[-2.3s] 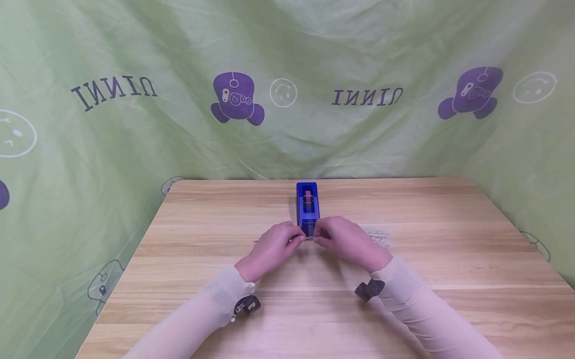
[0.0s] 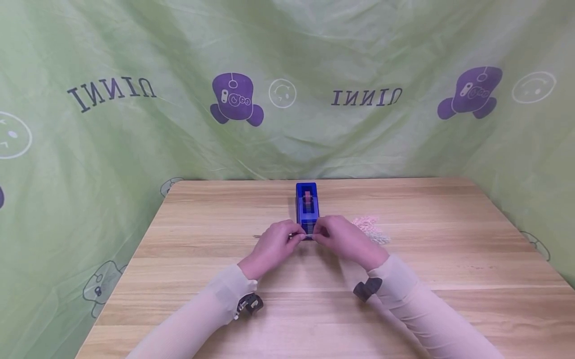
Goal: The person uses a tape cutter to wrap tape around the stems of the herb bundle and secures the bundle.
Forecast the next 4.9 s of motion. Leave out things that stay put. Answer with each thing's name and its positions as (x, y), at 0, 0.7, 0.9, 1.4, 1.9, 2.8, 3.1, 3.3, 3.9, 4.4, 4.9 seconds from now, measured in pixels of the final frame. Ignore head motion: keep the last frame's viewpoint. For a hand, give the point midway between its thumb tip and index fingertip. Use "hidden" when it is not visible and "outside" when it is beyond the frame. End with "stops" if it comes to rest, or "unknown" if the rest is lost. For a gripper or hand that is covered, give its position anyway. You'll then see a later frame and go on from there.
left hand: (305, 238) (305, 238) (305, 238) (303, 235) (302, 219) (306, 221) (306, 222) (306, 222) (306, 221) (305, 220) (301, 224)

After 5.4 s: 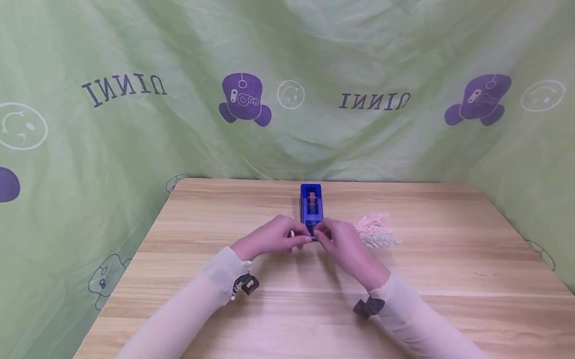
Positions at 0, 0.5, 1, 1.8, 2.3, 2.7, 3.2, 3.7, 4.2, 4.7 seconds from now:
pink and white herb bundle: (372, 231) (374, 236) (376, 238) stops

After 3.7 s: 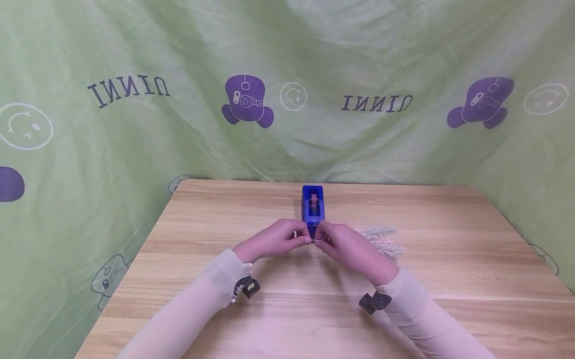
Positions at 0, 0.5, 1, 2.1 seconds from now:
left hand: (309, 245) (308, 245) (310, 246) (306, 263)
right hand: (317, 245) (316, 247) (317, 248) (325, 263)

